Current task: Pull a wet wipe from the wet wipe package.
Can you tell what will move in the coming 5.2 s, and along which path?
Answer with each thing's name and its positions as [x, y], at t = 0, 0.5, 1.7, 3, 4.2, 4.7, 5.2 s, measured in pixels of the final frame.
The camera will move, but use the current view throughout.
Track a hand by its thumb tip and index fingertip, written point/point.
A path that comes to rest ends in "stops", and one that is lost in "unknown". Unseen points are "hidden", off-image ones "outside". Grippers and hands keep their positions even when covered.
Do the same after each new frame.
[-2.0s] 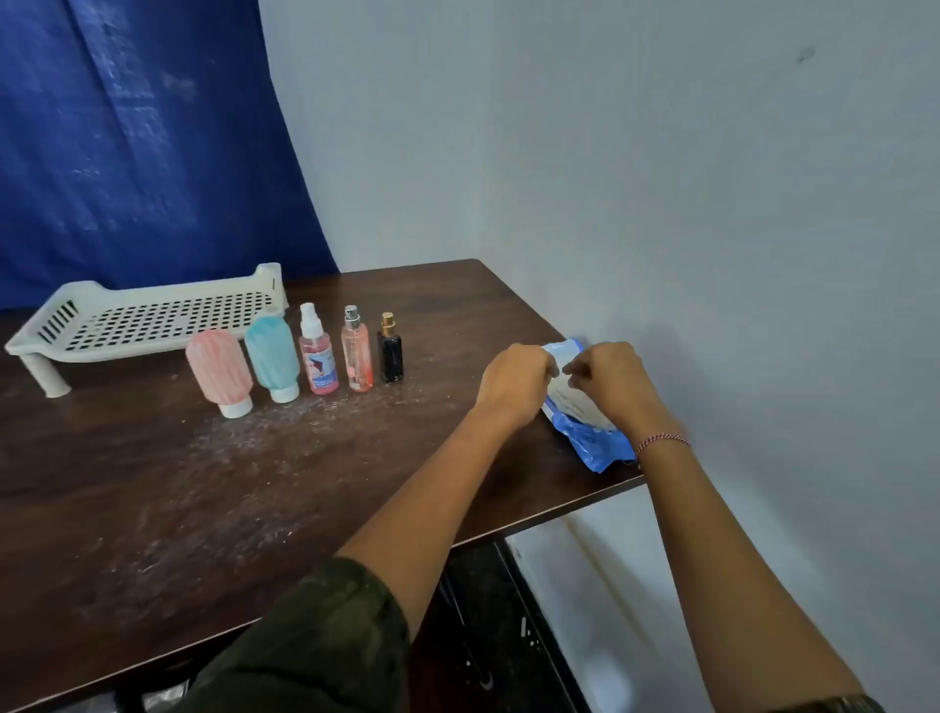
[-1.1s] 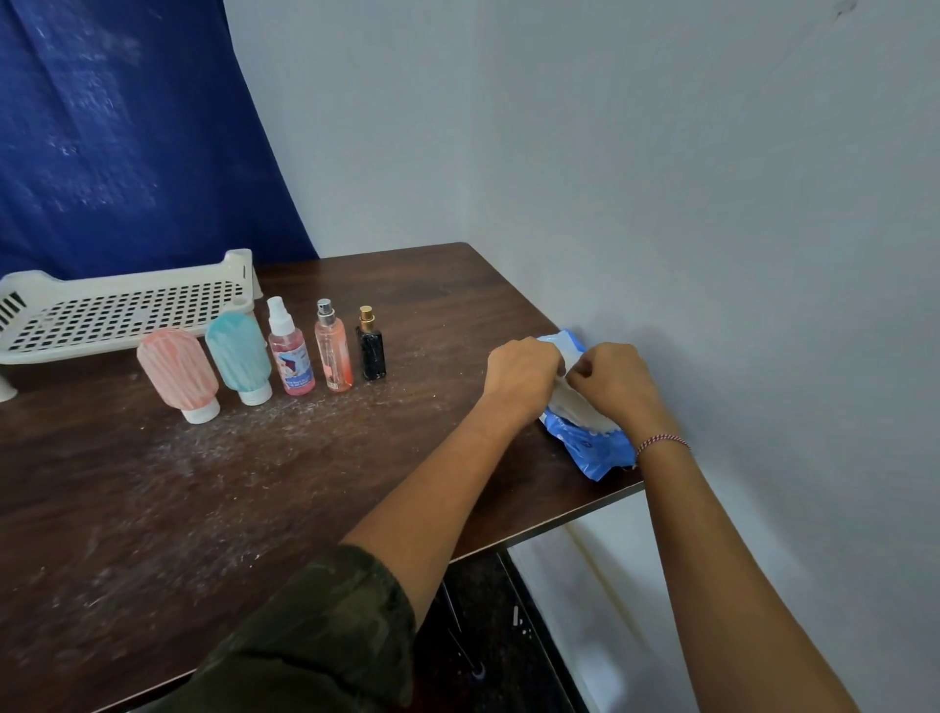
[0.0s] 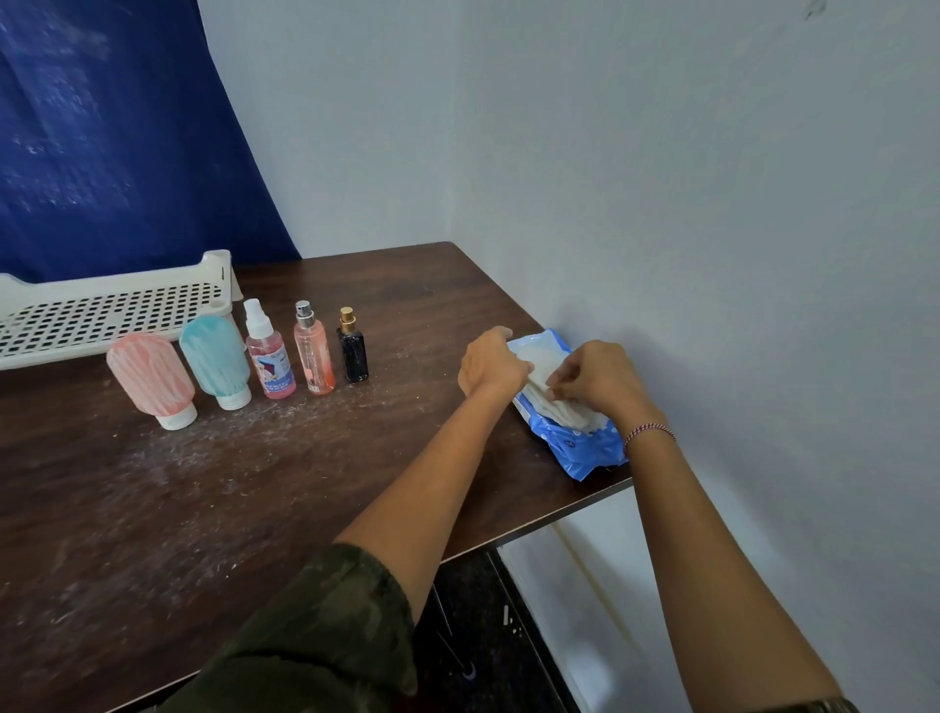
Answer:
left hand: [529, 362]/[505, 330] [542, 366]/[526, 342] [546, 367]/[528, 367] [542, 351]/[546, 356] [533, 355]/[526, 350] [533, 346]/[536, 348] [531, 352]/[533, 337]
right hand: [548, 386]/[555, 384] [545, 357]/[543, 337] [550, 357]/[564, 355] [567, 348]/[560, 335] [562, 360]/[560, 335] [558, 365]/[566, 339] [572, 388]/[580, 353]

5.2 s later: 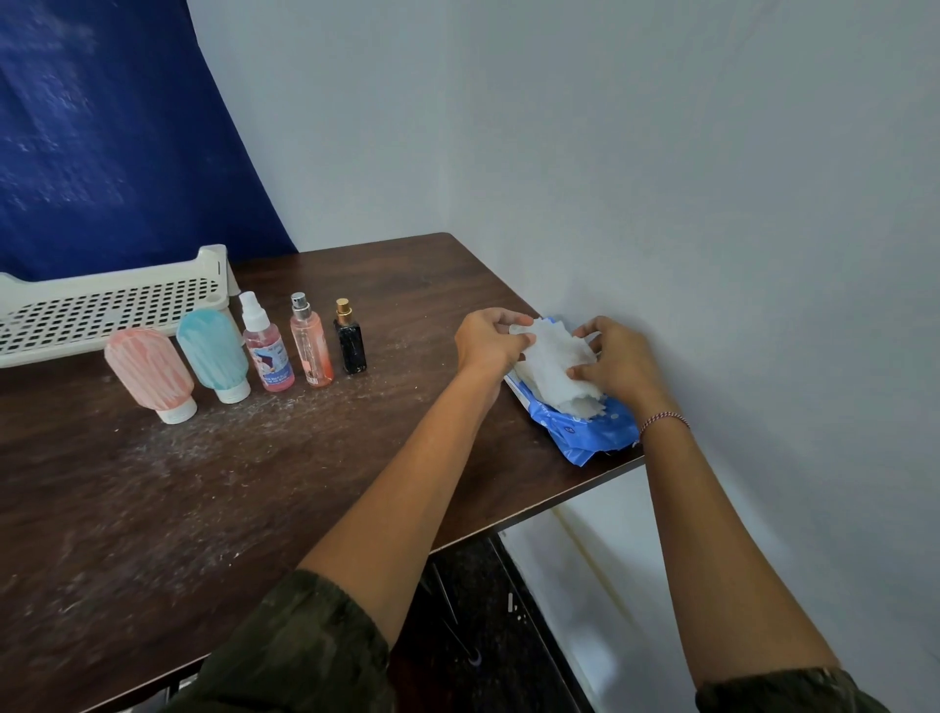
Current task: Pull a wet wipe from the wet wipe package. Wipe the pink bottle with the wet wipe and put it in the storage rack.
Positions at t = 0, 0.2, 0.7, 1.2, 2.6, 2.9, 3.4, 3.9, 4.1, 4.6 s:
white wet wipe: [555, 365] [549, 361] [531, 347] [478, 331] [207, 375] [179, 386] [158, 410] [141, 406] [152, 394] [165, 361]
left hand: [529, 340]/[530, 325] [514, 328]/[522, 312] [502, 311]/[511, 294] [455, 300]/[468, 279] [166, 339]/[182, 332] [125, 352]/[129, 350] [107, 387]/[120, 386] [107, 382]/[122, 378] [89, 365]/[109, 360] [99, 358]/[92, 307]
right hand: [570, 375]/[578, 340] [571, 378]/[580, 339] [547, 326]/[562, 293] [478, 310]/[485, 302] [211, 346]/[190, 336] [183, 386]/[204, 361] [169, 365]/[201, 355] [149, 383]/[170, 361] [165, 379]/[190, 349] [189, 343]/[192, 329]

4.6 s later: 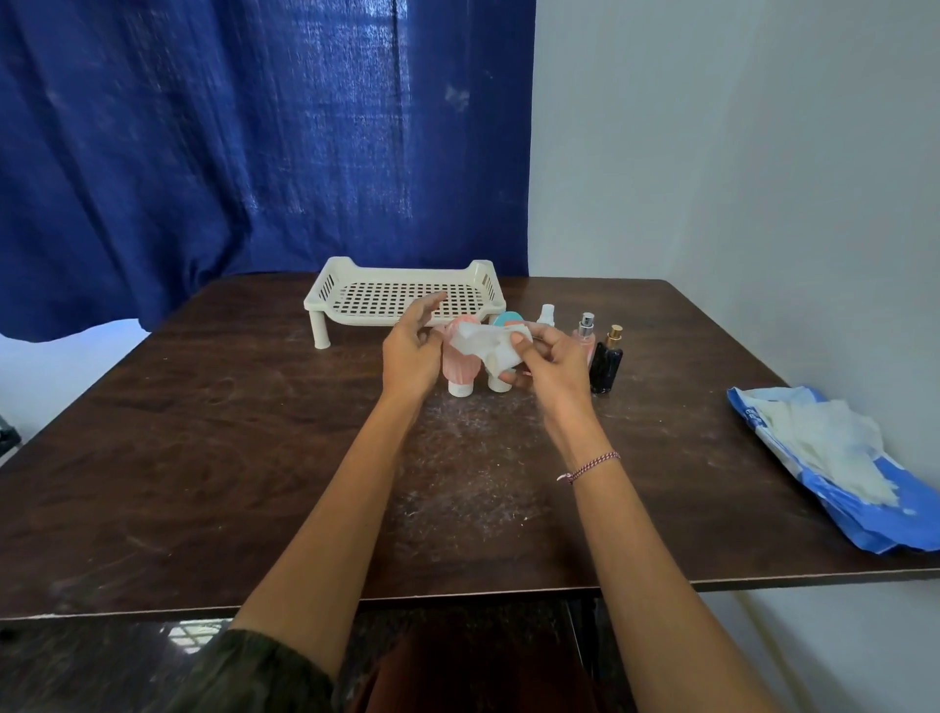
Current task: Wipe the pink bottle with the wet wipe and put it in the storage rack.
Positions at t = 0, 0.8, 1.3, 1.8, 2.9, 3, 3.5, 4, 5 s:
white wet wipe: [489, 345] [490, 311] [477, 342] [475, 342] [481, 360] [481, 361] [476, 363] [468, 388] [464, 392]
left hand: [437, 333]/[443, 294] [450, 338]/[450, 315] [456, 347]/[452, 321] [447, 342]/[452, 320] [445, 334]/[463, 312] [444, 333]/[462, 312] [454, 331]/[458, 314] [448, 336]/[457, 317] [437, 328]/[446, 311]
right hand: [512, 336]/[512, 325] [498, 315]/[509, 319] [475, 342]/[473, 318] [458, 340]/[467, 318] [467, 352]/[467, 334] [465, 353]/[466, 336] [454, 361]/[462, 349] [447, 378]/[457, 364] [451, 384]/[453, 374]

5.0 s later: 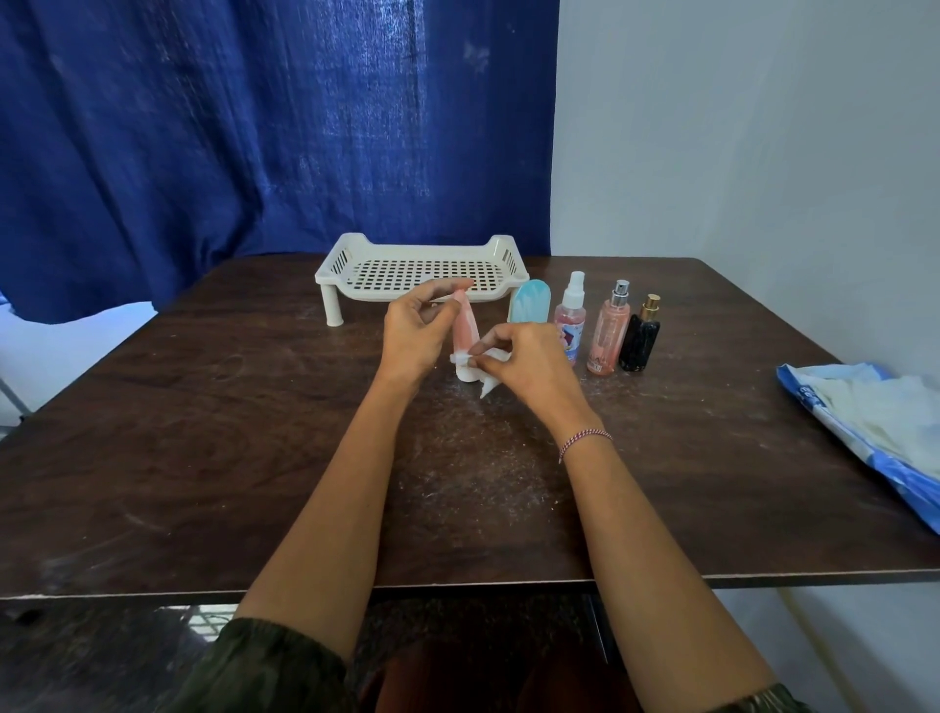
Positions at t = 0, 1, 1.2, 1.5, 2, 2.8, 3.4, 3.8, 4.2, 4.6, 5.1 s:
white wet wipe: [486, 368] [483, 362] [483, 350] [484, 341] [481, 335] [474, 332] [485, 325] [488, 325] [490, 329] [487, 333] [481, 334]
left hand: [456, 297]/[466, 279] [454, 297]/[471, 287] [456, 300]/[476, 289] [459, 302]/[478, 290] [465, 303]/[484, 294] [460, 307]/[471, 281] [461, 298]/[478, 285] [457, 299]/[481, 293] [466, 300]/[480, 291] [462, 299]/[475, 287] [456, 296]/[468, 286]
right hand: [472, 359]/[474, 348] [472, 347]/[474, 333] [470, 336]/[476, 322] [472, 325]/[480, 313] [472, 311]/[487, 301] [469, 311]/[479, 293] [491, 301]/[498, 285] [496, 299]/[503, 281] [501, 308]/[511, 291] [494, 318]/[497, 301] [477, 320]/[485, 307]

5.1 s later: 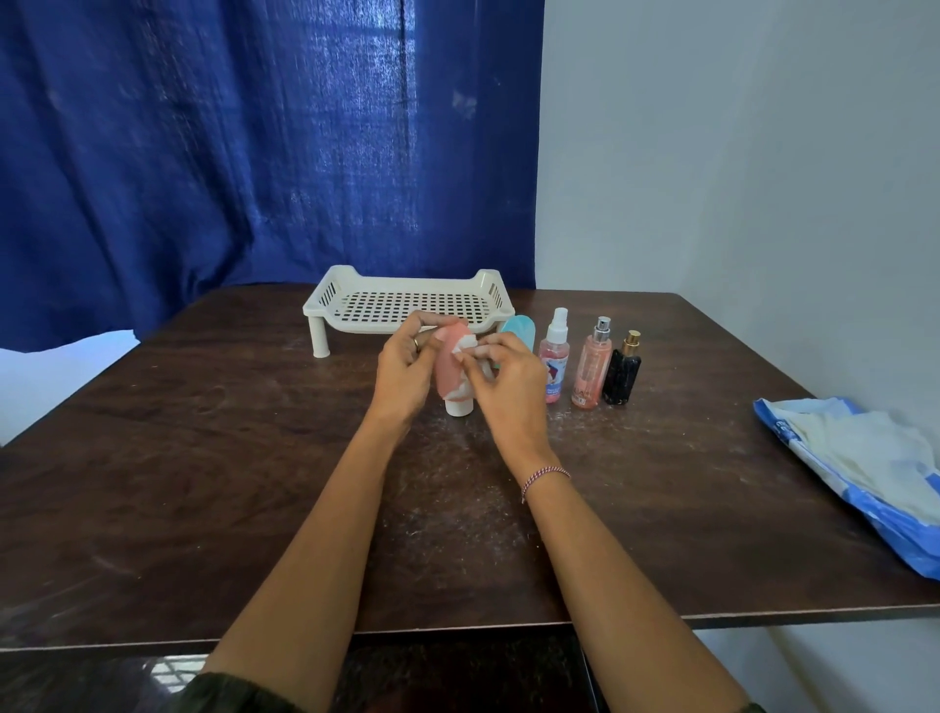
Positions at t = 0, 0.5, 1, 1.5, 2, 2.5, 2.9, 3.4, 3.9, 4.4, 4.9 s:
white wet wipe: [467, 368] [472, 380] [469, 391] [464, 393] [460, 420] [458, 438] [474, 426] [463, 432] [468, 406] [469, 415] [480, 400]
left hand: [443, 331]/[455, 322] [438, 330]/[450, 321] [432, 332]/[443, 319] [430, 330]/[438, 313] [437, 332]/[433, 314] [436, 331]/[432, 314] [431, 329]/[427, 312] [428, 330]/[425, 314] [439, 333]/[439, 316] stops
right hand: [464, 354]/[472, 342] [463, 356]/[472, 335] [464, 363]/[465, 345] [454, 368]/[457, 345] [443, 390]/[439, 375] [437, 408]/[430, 394] [458, 396]/[452, 383] [449, 404]/[438, 395] [463, 381]/[457, 361] [461, 391]/[458, 379] [469, 375]/[468, 360]

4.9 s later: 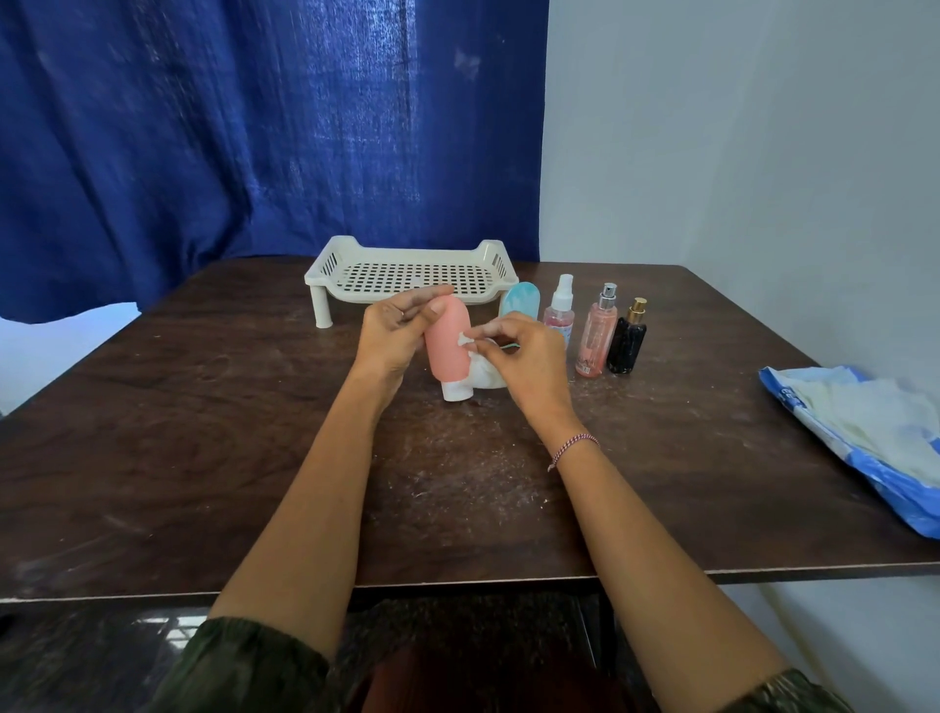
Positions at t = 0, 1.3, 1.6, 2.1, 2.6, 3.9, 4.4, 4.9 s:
white wet wipe: [483, 368] [472, 381] [471, 377] [468, 372] [477, 361] [465, 372] [466, 373] [452, 369]
pink squeeze bottle with white cap: [448, 345] [436, 338] [435, 337] [435, 337] [452, 336] [445, 317] stops
left hand: [442, 303]/[444, 284] [422, 293]/[427, 273] [408, 290]/[415, 288] [415, 298]/[419, 297] [439, 296]/[438, 290] [429, 291]/[431, 280] [425, 294]/[436, 280] [417, 296]/[431, 283]
right hand: [473, 342]/[471, 327] [459, 358]/[460, 339] [460, 352]/[461, 331] [455, 351]/[456, 325] [468, 336]/[472, 313] [464, 343]/[464, 327] [464, 345]/[462, 330] [458, 349]/[451, 332]

